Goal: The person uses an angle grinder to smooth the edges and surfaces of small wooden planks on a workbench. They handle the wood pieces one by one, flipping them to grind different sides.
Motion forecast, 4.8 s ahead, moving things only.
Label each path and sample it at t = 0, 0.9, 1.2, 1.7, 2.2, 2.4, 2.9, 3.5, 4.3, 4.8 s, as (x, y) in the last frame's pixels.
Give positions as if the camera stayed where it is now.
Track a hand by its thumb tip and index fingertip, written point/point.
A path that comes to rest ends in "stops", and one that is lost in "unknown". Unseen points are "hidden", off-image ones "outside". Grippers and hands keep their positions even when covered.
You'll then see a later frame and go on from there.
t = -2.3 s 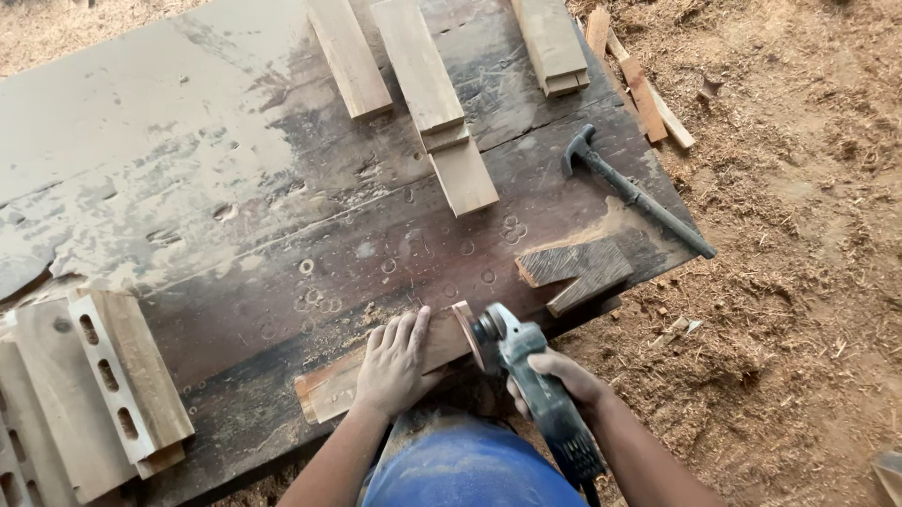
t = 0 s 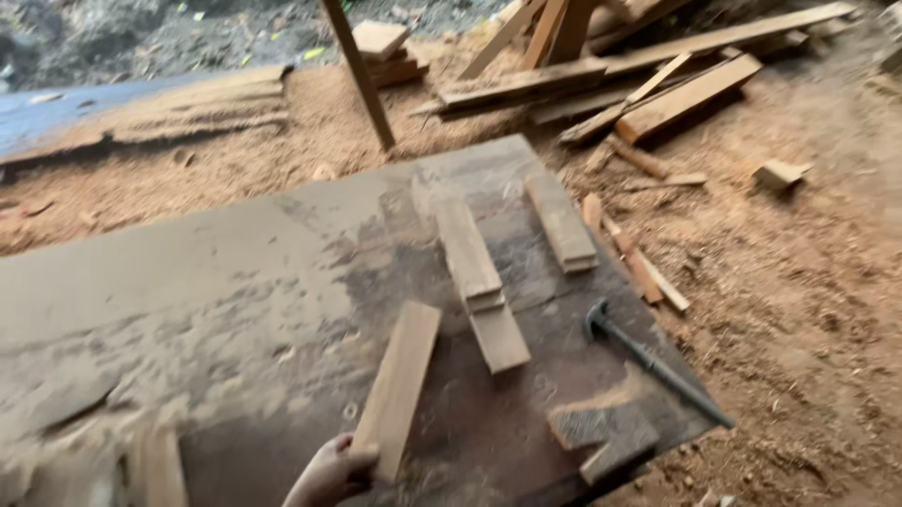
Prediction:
angle grinder: hidden outside outside (593, 490) outside outside (521, 505) outside outside outside
small pale wooden plank: (397, 389) outside outside outside outside outside (445, 503) (490, 505) (456, 501) (483, 503)
left hand: (371, 446)/(367, 439) outside/(417, 468) outside/(402, 464) outside/(421, 481) outside/(420, 483) outside/(420, 476) outside/(417, 481) outside/(426, 485) outside/(423, 484) outside/(432, 481)
right hand: (759, 491)/(711, 460) outside outside/(684, 484) outside/(610, 447) outside/(500, 479) outside/(455, 489) outside/(545, 470) outside/(639, 499) outside/(527, 487) outside/(522, 501)

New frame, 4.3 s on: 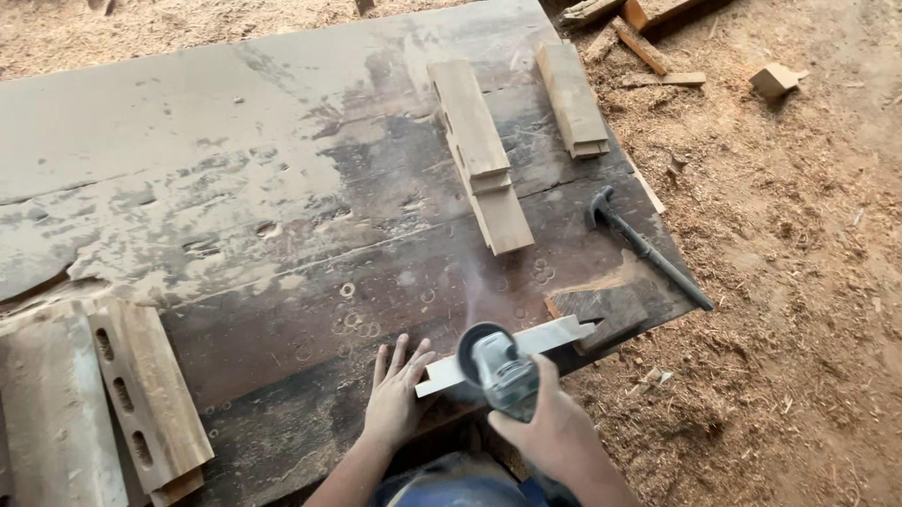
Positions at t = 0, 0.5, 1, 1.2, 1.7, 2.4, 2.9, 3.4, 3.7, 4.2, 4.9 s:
angle grinder: (509, 379) (515, 396) (626, 379) (631, 388) (581, 376) (652, 359) (553, 396) (498, 401) (596, 375) (642, 367) (481, 392)
small pale wooden plank: (500, 353) (513, 360) (500, 363) (502, 360) (510, 360) (516, 356) (509, 369) (514, 362) (512, 368) (500, 357) (502, 348)
right hand: (498, 419)/(541, 356) (503, 436)/(539, 366) (601, 404)/(650, 359) (607, 420)/(659, 374) (559, 408)/(604, 358) (627, 394)/(681, 354) (543, 439)/(574, 360) (501, 447)/(521, 362) (591, 419)/(613, 348) (624, 399)/(657, 344) (487, 436)/(495, 349)

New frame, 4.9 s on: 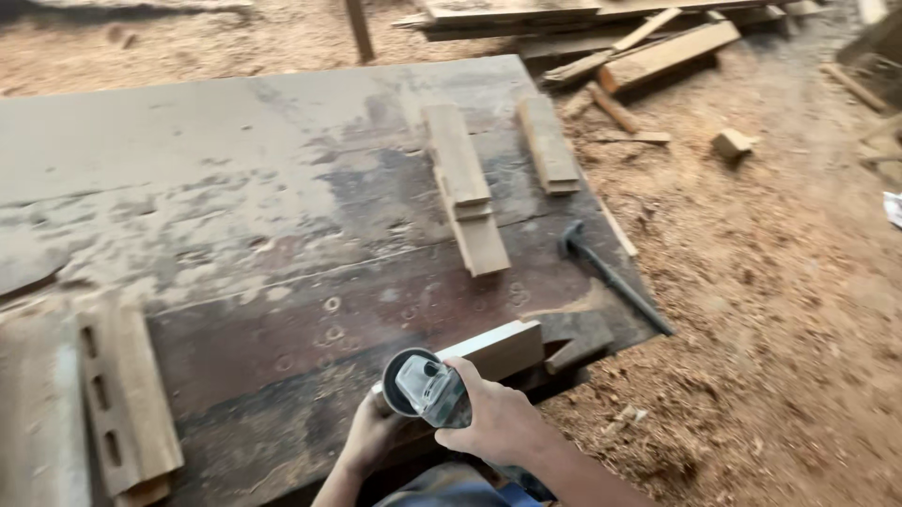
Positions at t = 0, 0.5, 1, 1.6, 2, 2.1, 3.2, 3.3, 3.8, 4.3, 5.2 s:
angle grinder: (441, 397) (622, 334) (589, 371) (517, 352) (404, 390) (408, 387) (515, 344) (479, 356) (417, 395) (419, 402) (467, 364)
small pale wooden plank: (468, 365) (468, 367) (454, 362) stops
left hand: (415, 406)/(411, 382) (419, 399)/(406, 382) (415, 380)/(362, 381) (323, 377)/(375, 375) (322, 375)/(380, 374) stops
right hand: (445, 437)/(455, 358) (602, 364)/(634, 321) (574, 397)/(602, 348) (500, 382)/(530, 325) (400, 424)/(420, 351) (405, 424)/(427, 352) (493, 371)/(536, 330) (465, 386)/(502, 339) (412, 433)/(438, 364) (414, 434)/(439, 366) (455, 398)/(490, 352)

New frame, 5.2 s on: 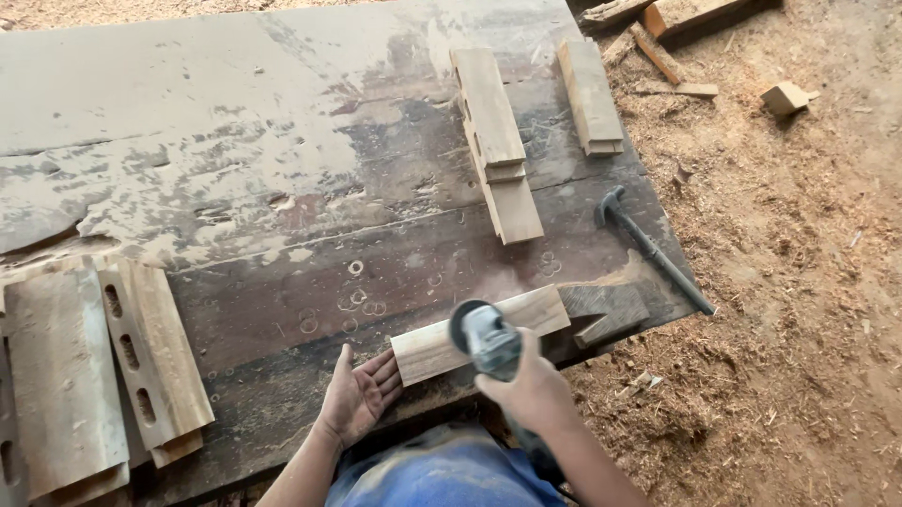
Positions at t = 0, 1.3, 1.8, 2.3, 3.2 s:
angle grinder: (496, 348) (471, 348) (501, 348) (577, 327) (536, 332)
right hand: (482, 385)/(520, 335) (460, 385)/(497, 330) (491, 384)/(520, 324) (563, 358)/(601, 312) (524, 368)/(557, 315)

